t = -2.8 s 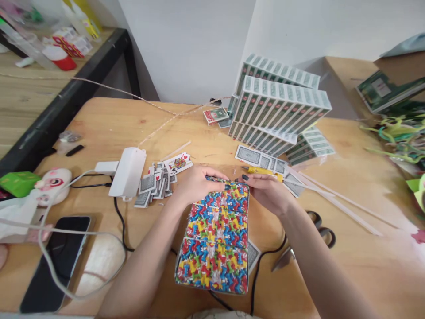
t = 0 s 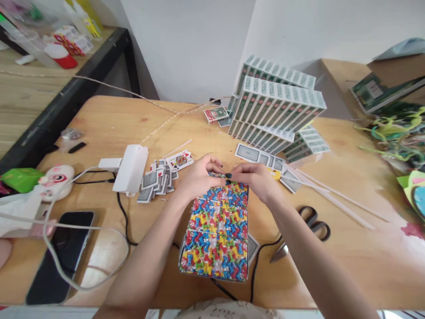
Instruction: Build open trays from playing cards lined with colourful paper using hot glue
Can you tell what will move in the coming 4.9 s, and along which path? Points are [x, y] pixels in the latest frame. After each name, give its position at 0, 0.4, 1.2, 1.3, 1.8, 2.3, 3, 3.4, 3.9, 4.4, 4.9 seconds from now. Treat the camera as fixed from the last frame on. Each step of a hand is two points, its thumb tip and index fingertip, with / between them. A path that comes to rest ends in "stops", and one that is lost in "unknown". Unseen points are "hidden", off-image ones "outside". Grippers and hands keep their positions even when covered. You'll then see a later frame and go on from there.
left hand: [226, 184]/[221, 169] [226, 184]/[222, 170] [227, 175]/[226, 170] [224, 174]/[228, 167] [221, 178]/[229, 158] [220, 170]/[222, 164] [223, 175]/[221, 177] [217, 171]/[223, 164] [215, 169]/[219, 164] [217, 162]/[221, 162] [206, 158]/[213, 162]
right hand: [229, 177]/[232, 179] [229, 176]/[232, 180] [230, 176]/[232, 180] [229, 176]/[232, 180] [230, 176]/[234, 180] [229, 176]/[232, 179] [234, 174]/[230, 175] [225, 177]/[226, 178] [228, 172]/[226, 179] [239, 168]/[235, 162] [231, 158]/[230, 160]

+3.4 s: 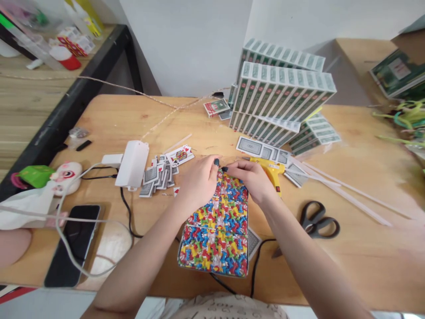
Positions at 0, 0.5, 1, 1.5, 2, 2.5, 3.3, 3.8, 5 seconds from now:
playing-card tray with colourful lining: [215, 224] [215, 224] [214, 222] [214, 222] [214, 222] [214, 222] [215, 220] [226, 204] [216, 193]
left hand: [214, 165]/[222, 158] [212, 163]/[217, 158] [213, 155]/[218, 155] [202, 151]/[210, 156] [201, 141]/[217, 152] [198, 152]/[204, 159] [196, 159]/[197, 158] [191, 164]/[195, 165] [191, 167]/[193, 151]
right hand: [223, 171]/[224, 172] [226, 166]/[224, 173] [237, 161]/[232, 156] [228, 151]/[227, 153] [220, 146]/[212, 153] [230, 143]/[225, 128] [256, 196]/[246, 189] [254, 178]/[239, 170] [265, 206]/[264, 203]

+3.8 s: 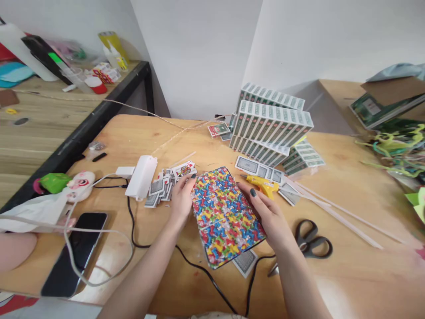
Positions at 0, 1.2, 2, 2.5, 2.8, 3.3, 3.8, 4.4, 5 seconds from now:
playing-card tray with colourful lining: [226, 215] [217, 206] [217, 202] [214, 219] [216, 210] [221, 187] [237, 187] [229, 188] [197, 168]
six of diamonds playing card: [244, 261] [244, 261] [241, 246] [269, 212] [278, 206] [300, 199] hidden hidden hidden
left hand: [196, 178]/[199, 179] [196, 181]/[198, 166] [196, 176]/[196, 173] [192, 184]/[193, 180] [193, 190]/[189, 172] [199, 204]/[188, 168] [207, 209]/[192, 169] [202, 182]/[220, 188] [197, 182]/[194, 170]
right hand: [251, 193]/[238, 185] [262, 221]/[261, 219] [251, 252]/[247, 230] [265, 212]/[265, 213] [268, 204]/[265, 195] [276, 200]/[273, 183] [312, 185]/[297, 165] [288, 167]/[272, 148] [294, 161]/[289, 154]

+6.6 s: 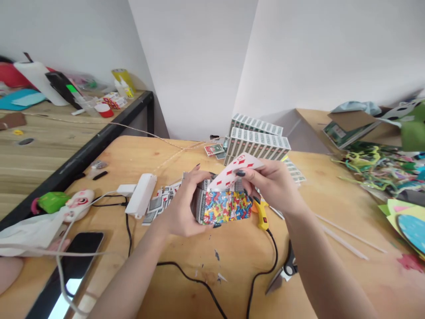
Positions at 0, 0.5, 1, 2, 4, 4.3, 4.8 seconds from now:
six of diamonds playing card: [234, 171] [229, 175] [229, 175] [225, 175] [218, 169] [220, 169] [224, 174]
right hand: [239, 173]/[249, 192] [233, 173]/[249, 188] [232, 172]/[251, 190] [228, 171]/[247, 187] unknown

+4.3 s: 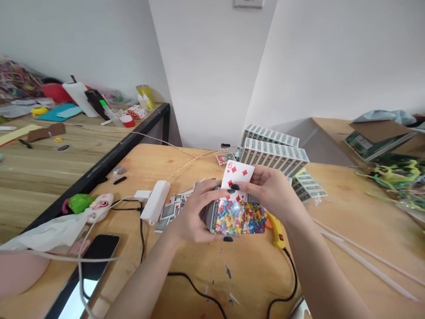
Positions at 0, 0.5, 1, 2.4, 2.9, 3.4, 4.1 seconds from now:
playing-card tray with colourful lining: [236, 214] [237, 215] [234, 210] [237, 213] [229, 216] [229, 213] [228, 202]
six of diamonds playing card: [236, 180] [239, 185] [244, 216] [244, 232] [243, 232] [247, 232] [225, 234]
left hand: [227, 242]/[228, 194] [230, 243]/[226, 185] [228, 234]/[230, 198] [236, 242]/[238, 218] [239, 243]/[238, 215] [240, 243]/[244, 215] [220, 237]/[224, 242]
right hand: [234, 185]/[234, 179] [238, 189]/[241, 187] [257, 218]/[246, 219] [253, 212]/[246, 210] [249, 216]/[249, 217] [258, 213]/[256, 222] [234, 237]/[227, 243]

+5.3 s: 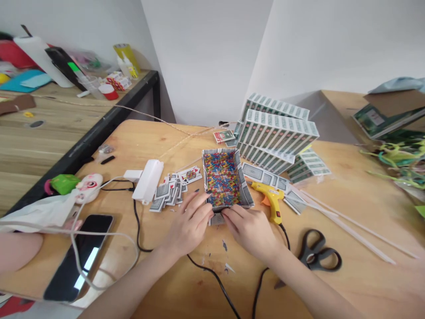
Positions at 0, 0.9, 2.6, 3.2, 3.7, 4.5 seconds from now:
playing-card tray with colourful lining: [224, 182] [229, 191] [253, 210] [251, 213] [250, 215] [251, 218]
left hand: [209, 214]/[216, 215] [206, 208]/[212, 215] [210, 197]/[209, 178] [206, 209]/[212, 204] [203, 213]/[207, 202] [204, 214]/[208, 203]
right hand: [227, 216]/[225, 218] [262, 210]/[255, 193] [285, 204]/[283, 186] [275, 208]/[289, 189] [274, 209]/[286, 189] [274, 210]/[285, 188]

